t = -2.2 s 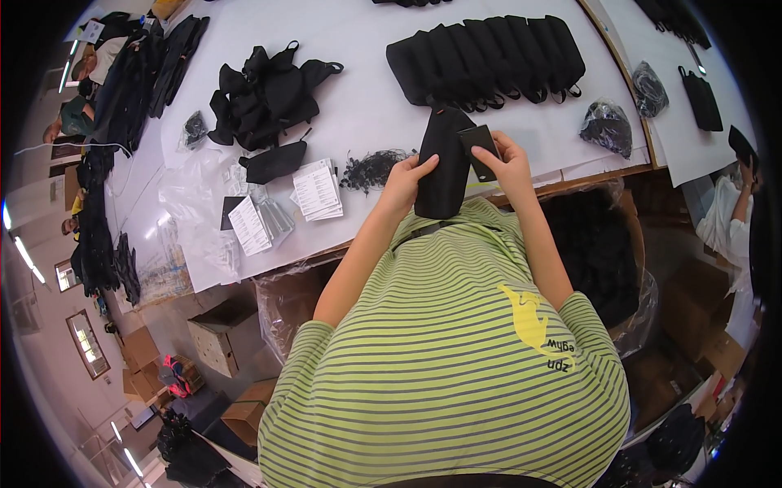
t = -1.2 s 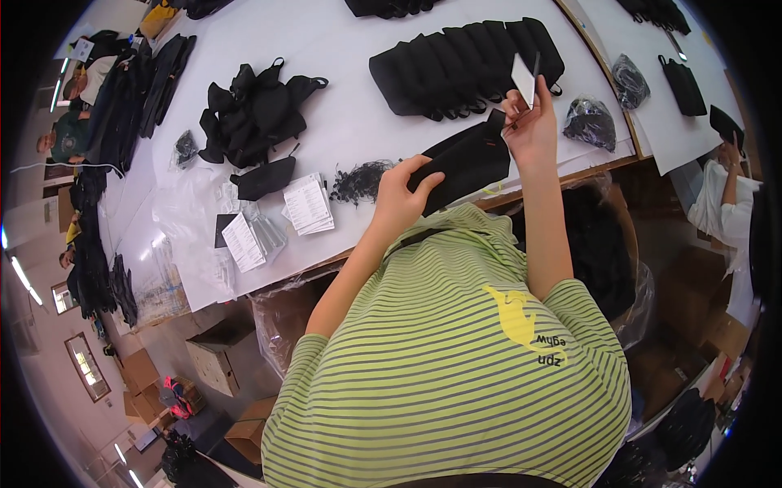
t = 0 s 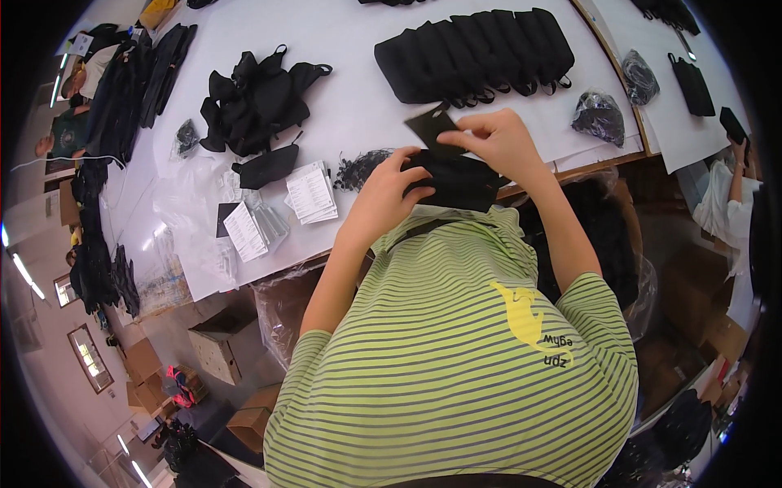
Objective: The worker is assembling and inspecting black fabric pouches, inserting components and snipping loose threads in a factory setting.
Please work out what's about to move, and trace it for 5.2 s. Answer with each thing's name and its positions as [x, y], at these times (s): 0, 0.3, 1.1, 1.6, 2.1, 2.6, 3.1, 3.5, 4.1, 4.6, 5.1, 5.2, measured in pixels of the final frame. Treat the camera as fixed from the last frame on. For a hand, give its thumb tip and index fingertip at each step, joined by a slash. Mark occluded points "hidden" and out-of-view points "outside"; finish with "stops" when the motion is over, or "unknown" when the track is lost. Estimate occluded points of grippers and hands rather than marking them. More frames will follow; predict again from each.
black zippered pouch: [455, 182] [438, 194] [405, 185] [381, 170] [387, 169] [409, 172] [410, 161] [378, 128] [355, 120] [331, 121] [396, 141] [394, 142]
bunch of small white sachets: hidden hidden [233, 180] [239, 179] [212, 168] [340, 128] [330, 125] stops
left hand: [428, 193]/[424, 179] [425, 197]/[422, 186] [243, 188]/[237, 184] [257, 188]/[237, 168] [223, 172]/[215, 171] [345, 130]/[339, 124] [354, 106]/[349, 100] [360, 129]/[328, 110] [371, 131]/[359, 116] [341, 126]/[329, 114] [411, 155]/[405, 134] [407, 153]/[404, 135]
right hand: [454, 132]/[468, 137] [441, 189]/[457, 182] [455, 187]/[464, 175] [436, 180]/[450, 178] [442, 186]/[455, 180] [459, 188]/[469, 178] [448, 176]/[454, 164] [425, 150]/[428, 140] [431, 134]/[427, 143] [434, 151]/[415, 129] [422, 73]/[418, 64] [425, 77]/[428, 73]

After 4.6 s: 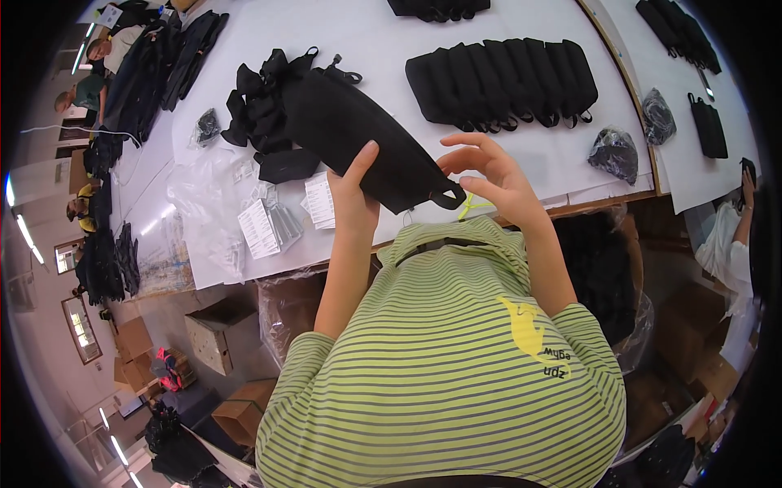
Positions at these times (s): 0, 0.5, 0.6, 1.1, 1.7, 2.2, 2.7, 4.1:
black zippered pouch: [364, 138] [426, 167] [425, 168] [385, 144] [403, 139] [433, 152] [616, 62] [591, 75]
black and white hang tags: hidden hidden hidden hidden hidden hidden [327, 199] [354, 189]
left hand: [371, 144]/[359, 129] [436, 180]/[430, 157] [432, 177]/[429, 158] [377, 138]/[391, 136] [377, 142]/[395, 127] [395, 151]/[386, 140] [327, 208]/[304, 195] [369, 187]/[352, 191]
right hand: [459, 180]/[442, 155] [456, 103]/[453, 92] [458, 106]/[461, 102] [424, 197]/[432, 191] [424, 184]/[433, 150] [474, 154]/[473, 140] [626, 83]/[622, 86] [478, 142]/[481, 141]

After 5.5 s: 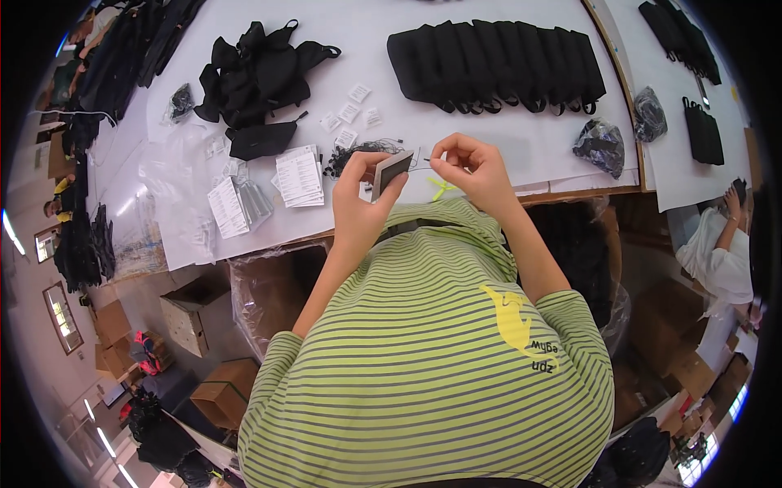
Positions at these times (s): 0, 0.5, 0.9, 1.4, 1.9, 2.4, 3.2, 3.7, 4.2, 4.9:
black zippered pouch: hidden hidden hidden [277, 73] [277, 73] [280, 73] [356, 127] [351, 135] [366, 146] [386, 161]
black and white hang tags: [392, 174] [391, 180] [382, 192] [392, 208] [405, 143] [426, 128] [433, 165] [456, 186] [395, 184] [421, 189]
black tag string: [420, 165] [410, 158] [407, 160] [396, 178] [425, 137] [447, 126] [456, 161] [444, 153] [396, 165] [412, 166]
left hand: [403, 179]/[389, 160] [400, 183]/[390, 166] [397, 184]/[395, 169] [388, 178]/[389, 177] [293, 85]/[316, 98] [278, 86]/[284, 92] [318, 146]/[323, 128] [397, 140]/[391, 131] [391, 171]/[391, 164] [391, 174]/[392, 172]
right hand: [433, 164]/[436, 162] [419, 169]/[424, 163] [417, 169]/[422, 163] [403, 184]/[406, 178] [418, 142]/[421, 145] [439, 128]/[441, 132] [448, 166]/[449, 168] [443, 162]/[447, 164] [408, 173]/[406, 167] [430, 157]/[428, 154]

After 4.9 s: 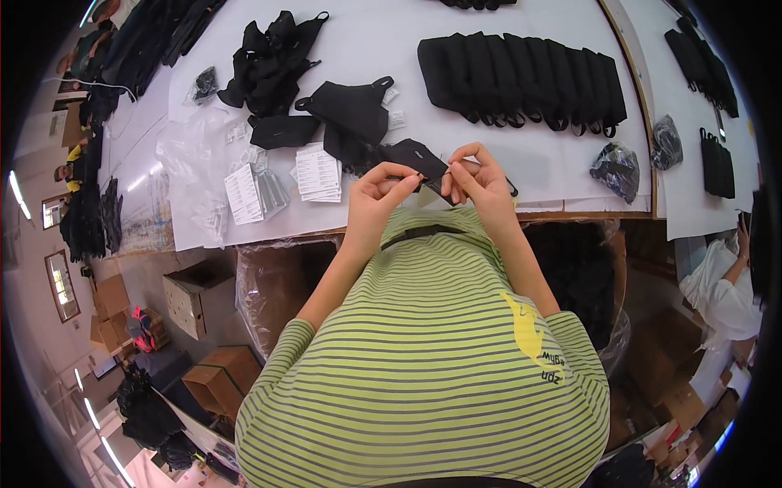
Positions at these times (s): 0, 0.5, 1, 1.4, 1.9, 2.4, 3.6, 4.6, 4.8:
black zippered pouch: [413, 165] [413, 167] [414, 168] [413, 168] [408, 169] [409, 175] [421, 173] [397, 216] [397, 220]
black and white hang tags: [442, 195] [446, 206] [445, 205] [441, 210] [436, 216] [443, 226] hidden [477, 214] [473, 210]
black tag string: [435, 172] [435, 186] [433, 186] [432, 185] [422, 195] [423, 199] hidden [450, 203] [450, 207]
left hand: [414, 177]/[415, 176] [430, 196]/[427, 194] [425, 195]/[424, 196] [428, 192]/[427, 192] [416, 202]/[413, 201] [417, 207]/[414, 206] [403, 180]/[413, 161] [382, 226]/[380, 204] [382, 239]/[387, 215]
right hand: [454, 165]/[452, 162] [439, 180]/[437, 173] [436, 179]/[435, 172] [437, 178]/[437, 173] [428, 192]/[426, 183] [428, 190]/[424, 184] [449, 171]/[455, 166] [459, 228]/[449, 184] [461, 232]/[456, 192]

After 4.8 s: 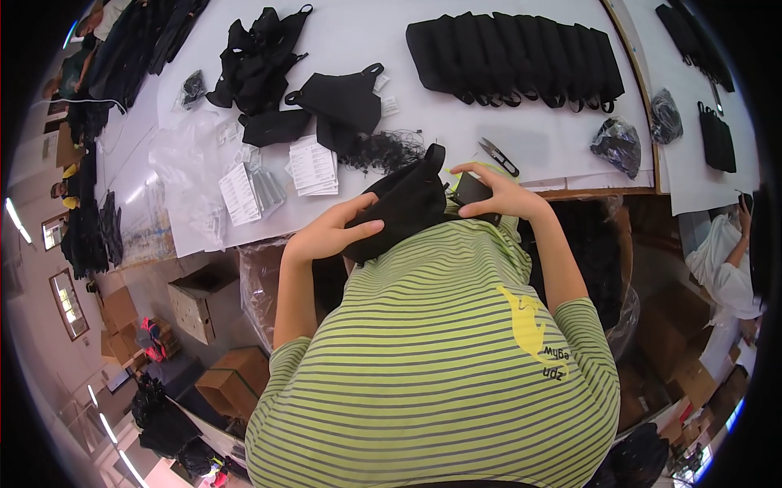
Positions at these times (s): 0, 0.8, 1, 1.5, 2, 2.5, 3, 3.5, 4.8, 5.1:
black zippered pouch: [396, 207] [412, 216] [418, 217] [417, 215] [420, 197] [446, 193] [445, 175] [449, 134] [421, 140] [372, 110]
black and white hang tags: [474, 193] [510, 107] [485, 120] [455, 126] [512, 100] hidden hidden hidden hidden hidden
black tag string: [450, 192] [498, 163] [482, 171] [493, 161] [505, 149] hidden hidden hidden hidden hidden
left hand: [382, 228]/[386, 204] [420, 232]/[421, 222] [424, 237]/[422, 235] [425, 235]/[425, 233] [397, 202]/[387, 192] [429, 195]/[428, 183] [392, 106]/[385, 93] [419, 116]/[408, 95] [422, 135]/[423, 120] [367, 99]/[379, 96]
right hand: [463, 216]/[455, 176] [516, 103]/[499, 110] [490, 113]/[470, 122] [466, 118]/[452, 137] [521, 94]/[522, 125] [449, 186]/[467, 184] [467, 200]/[493, 195] [467, 161]/[489, 154] [459, 101]/[464, 95] [430, 186]/[436, 177]

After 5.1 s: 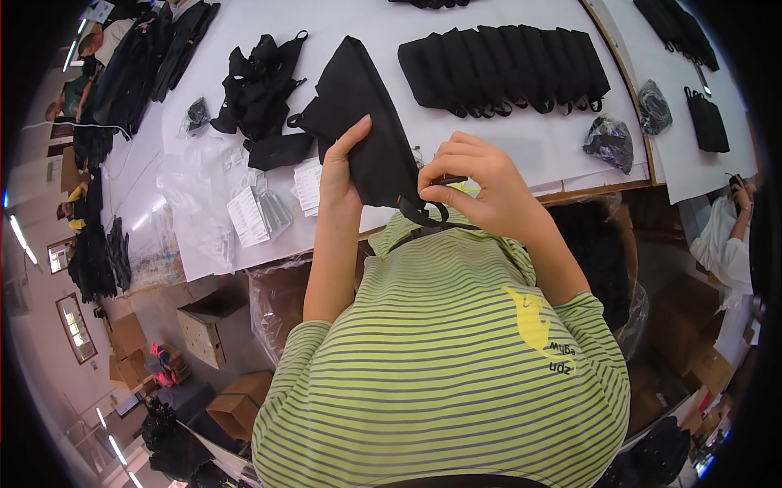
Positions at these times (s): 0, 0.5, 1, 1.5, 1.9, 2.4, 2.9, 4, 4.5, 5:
black zippered pouch: [369, 126] [362, 128] [401, 125] [444, 129] [617, 55] [600, 53] stops
black tag string: hidden hidden hidden hidden hidden hidden [413, 148] [416, 166] [448, 146] [433, 170]
white printed tag: hidden hidden hidden hidden hidden [316, 186] [316, 186] [316, 186] [315, 183] [298, 198]
left hand: [364, 118]/[376, 115] [356, 121]/[370, 113] [383, 137]/[390, 119] [390, 150]/[388, 133] [356, 171]/[355, 167] [368, 199]/[355, 193] [364, 192]/[358, 192] [418, 204]/[413, 206] [336, 186]/[318, 184] [315, 191]/[287, 187]
right hand: [428, 195]/[434, 186] [427, 176]/[432, 161] [444, 162]/[442, 136] [484, 139]/[481, 123] [629, 79]/[628, 79] [604, 66]/[617, 61] [427, 145]/[424, 140] [421, 154]/[414, 165] [458, 140]/[454, 147] [440, 164]/[439, 168]

